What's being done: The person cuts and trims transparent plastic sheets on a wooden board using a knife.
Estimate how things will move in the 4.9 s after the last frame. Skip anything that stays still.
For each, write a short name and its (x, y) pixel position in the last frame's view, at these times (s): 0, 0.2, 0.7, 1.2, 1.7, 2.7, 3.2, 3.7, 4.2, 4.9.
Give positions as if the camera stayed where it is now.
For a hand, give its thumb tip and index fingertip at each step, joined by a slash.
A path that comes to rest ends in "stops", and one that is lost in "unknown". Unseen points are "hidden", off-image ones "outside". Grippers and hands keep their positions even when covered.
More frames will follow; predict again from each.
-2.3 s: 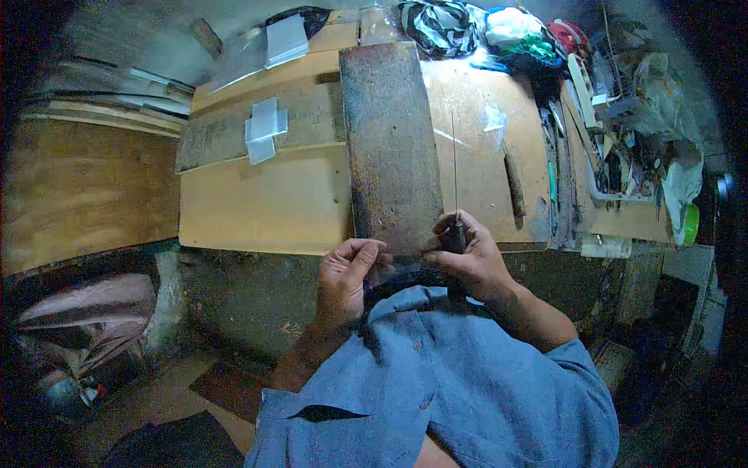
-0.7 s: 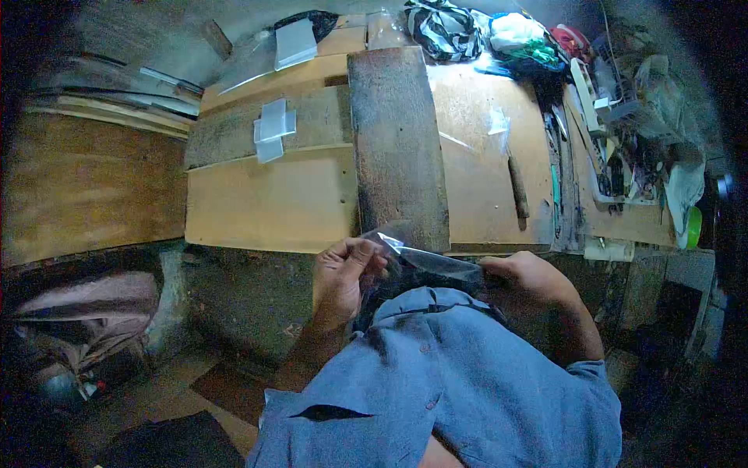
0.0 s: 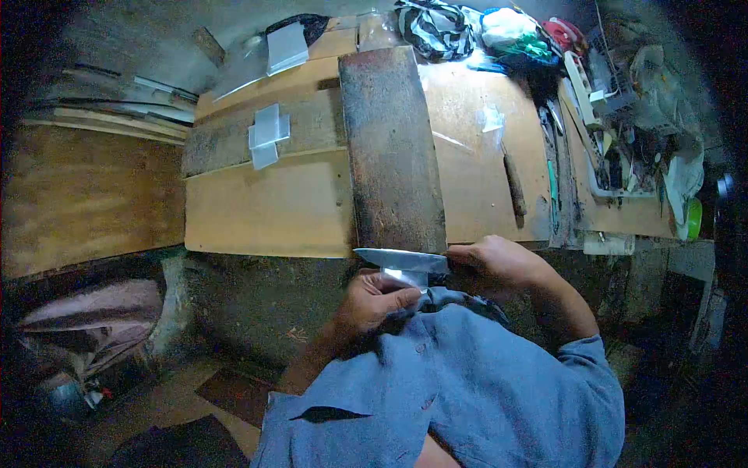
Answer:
knife with dark handle: (435, 263) (442, 257) (436, 201) (429, 126) (488, 139) (468, 127) (505, 143) (462, 206) (485, 193) (485, 181)
transparent plastic sheet: (403, 277) (403, 266) (414, 243) (397, 177) stops
transparent plastic sheet: (453, 137) (453, 137) (453, 137) (453, 137) (453, 137) (461, 141) (473, 159) (432, 230) (427, 238) (428, 248)
left hand: (414, 292)/(417, 295) (411, 295)/(412, 300) (414, 264)/(418, 269) (376, 255)/(369, 239) (373, 252)/(369, 236) (387, 258)/(384, 241) (392, 250)/(392, 236) (419, 231)/(424, 230) (395, 238)/(398, 240) (389, 245)/(392, 247)
right hand: (459, 284)/(451, 264) (469, 268)/(463, 250) (417, 240)/(420, 221) (416, 157)/(429, 144) (473, 163)/(489, 156) (462, 144)/(470, 139) (481, 161)/(481, 163) (448, 251)/(447, 238) (452, 239)/(455, 223) (475, 198)/(487, 186)

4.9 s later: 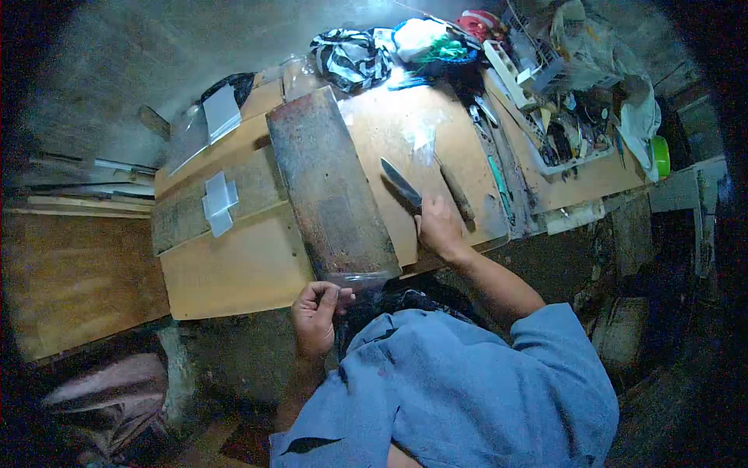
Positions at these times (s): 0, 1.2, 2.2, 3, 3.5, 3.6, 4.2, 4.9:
transparent plastic sheet: (360, 285) (347, 292) (365, 295) (351, 294) (353, 273) (358, 271) (493, 237) (516, 246)
small clear plastic piece: (422, 144) (433, 136) (362, 285) (351, 297) (351, 299) (353, 295) (407, 205) (434, 132)
left hand: (333, 287)/(337, 288) (322, 295)/(326, 297) (367, 309)/(366, 309) (348, 305)/(351, 306) (342, 297)/(344, 298) (346, 293)/(348, 295) (409, 197)/(412, 201) (459, 142)/(448, 140)
right hand: (418, 217)/(427, 202) (438, 133)/(441, 137) (367, 284)/(364, 262) (362, 302)/(354, 281) (366, 277)/(363, 278) (369, 275)/(369, 275) (492, 216)/(491, 214) (520, 238)/(518, 237)

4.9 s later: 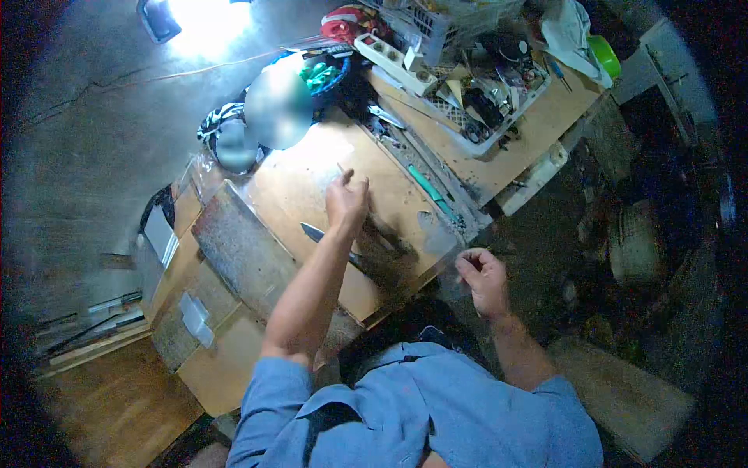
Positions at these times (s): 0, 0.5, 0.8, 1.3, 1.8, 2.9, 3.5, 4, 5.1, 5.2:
transparent plastic sheet: (456, 274) (350, 328) (323, 355) (317, 375) (321, 379) (325, 397) (312, 372) (316, 378) (332, 380) (332, 381)
left hand: (363, 177)/(354, 177) (332, 306)/(337, 308) (295, 352)/(300, 350) (290, 376)/(297, 373) (295, 379)/(300, 377) (332, 388)/(336, 376) (285, 369)/(288, 370) (290, 376)/(303, 380) (312, 383)/(319, 382) (322, 384)/(327, 382)
right hand: (459, 261)/(458, 258) (364, 321)/(364, 318) (340, 340)/(343, 339) (326, 357)/(330, 356) (333, 360)/(336, 358) (328, 400)/(321, 394) (323, 359)/(324, 358) (324, 356)/(329, 359) (333, 363)/(338, 366) (330, 368)/(333, 369)

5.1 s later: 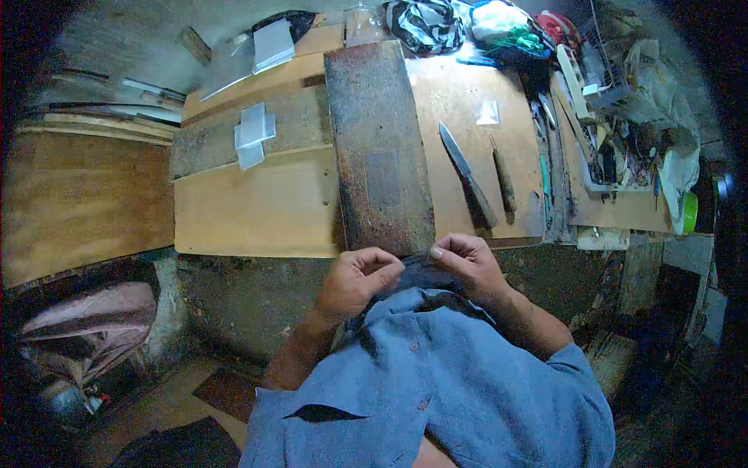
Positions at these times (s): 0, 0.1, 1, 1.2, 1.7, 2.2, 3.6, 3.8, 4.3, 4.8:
knife with dark handle: (466, 173) (466, 173) (466, 172) (465, 172) (465, 180) (463, 190) (444, 195) (444, 199) (457, 242) (463, 265)
transparent plastic sheet: (417, 270) (419, 270) (404, 247) (402, 246) (415, 264) (406, 263) (409, 273) (407, 260) (376, 242) (365, 234)
left hand: (393, 262)/(396, 265) (404, 269)/(405, 270) (381, 242)/(385, 250) (377, 242)/(381, 248) (389, 247)/(394, 253) (368, 246)/(375, 253) (393, 262)/(399, 263) (392, 256)/(398, 262) (350, 236)/(362, 248) (335, 234)/(346, 239)
right hand: (436, 251)/(434, 259) (434, 253)/(431, 258) (472, 193)/(485, 174) (468, 200)/(482, 180) (444, 224)/(453, 212) (433, 238)/(448, 222) (428, 258)/(437, 231) (436, 262)/(434, 233) (479, 272)/(476, 254) (489, 290)/(484, 263)

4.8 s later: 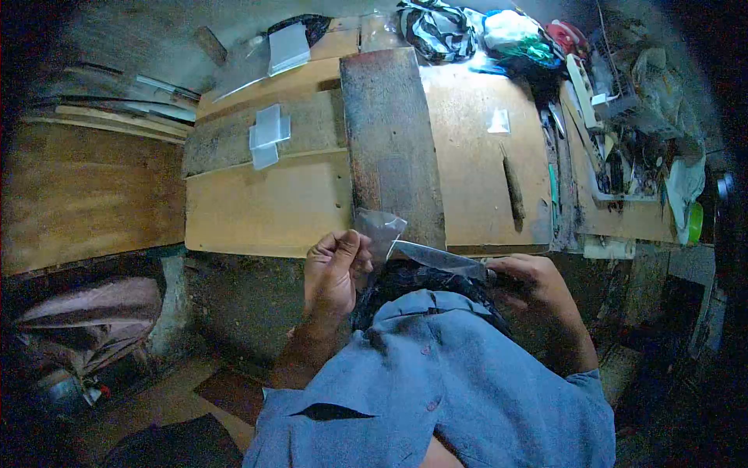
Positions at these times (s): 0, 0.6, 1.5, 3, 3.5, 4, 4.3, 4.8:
knife with dark handle: (472, 269) (483, 210) (478, 267) (445, 256) (434, 260) (488, 196) (461, 196) (457, 201)
transparent plastic sheet: (379, 235) (426, 250) (381, 230) (404, 246) (405, 265) (400, 254) (405, 238) (398, 233)
left hand: (350, 234)/(360, 240) (405, 253)/(408, 254) (358, 230)/(368, 239) (407, 263)/(411, 265) (414, 284)/(415, 289) (412, 267)/(413, 271) (393, 249)/(397, 251) (385, 243)/(390, 239)
right hand: (497, 293)/(493, 267) (458, 266)/(470, 243) (498, 291)/(497, 266) (473, 278)/(466, 254) (461, 278)/(455, 254) (473, 243)/(482, 216) (432, 258)/(441, 236) (426, 253)/(435, 224)

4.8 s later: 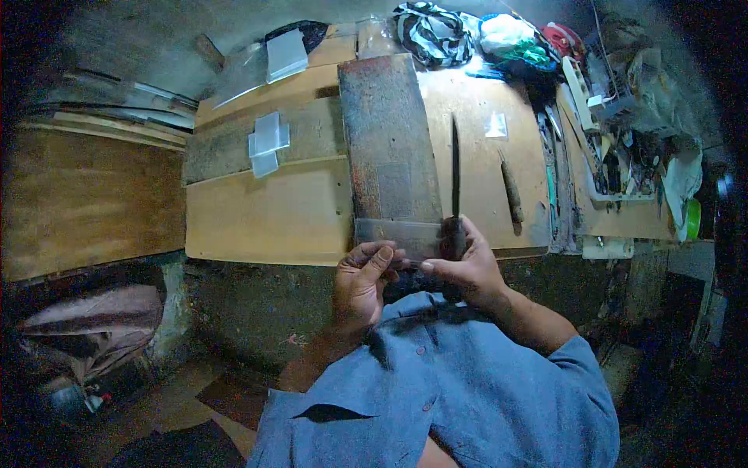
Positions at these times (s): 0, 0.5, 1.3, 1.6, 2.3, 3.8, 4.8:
knife with dark handle: (456, 208) (465, 193) (458, 209) (467, 253) (460, 266) (437, 172) (485, 156)
transparent plastic sheet: (399, 240) (423, 263) (413, 252) (379, 234) (399, 256) (399, 217) (397, 188)
left hand: (385, 250)/(390, 246) (402, 274)/(405, 267) (403, 261)/(407, 272) (368, 244)/(378, 252) (403, 268)/(404, 268) (400, 260)/(402, 255) (380, 265)/(371, 242)
right hand: (426, 259)/(435, 230) (443, 248)/(453, 223) (450, 259)/(449, 231) (491, 279)/(483, 261) (484, 290)/(475, 262) (417, 206)/(428, 194) (469, 174)/(477, 173)

